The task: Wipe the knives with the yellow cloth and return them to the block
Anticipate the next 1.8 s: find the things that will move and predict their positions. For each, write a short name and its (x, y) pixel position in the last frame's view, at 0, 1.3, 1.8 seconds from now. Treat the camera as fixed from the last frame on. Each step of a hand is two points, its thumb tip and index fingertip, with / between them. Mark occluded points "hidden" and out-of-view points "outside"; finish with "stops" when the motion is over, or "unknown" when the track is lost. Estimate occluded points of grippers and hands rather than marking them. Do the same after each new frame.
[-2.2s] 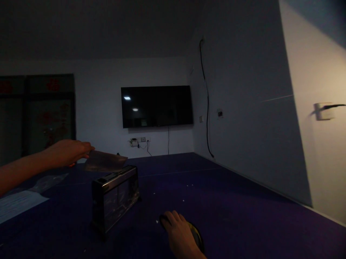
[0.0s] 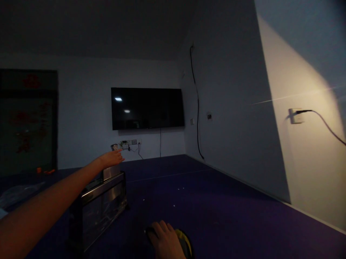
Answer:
black-handled knife: hidden (103, 170) (102, 157)
left hand: (116, 159)/(123, 162) (112, 165)/(102, 168) (109, 146)/(102, 156)

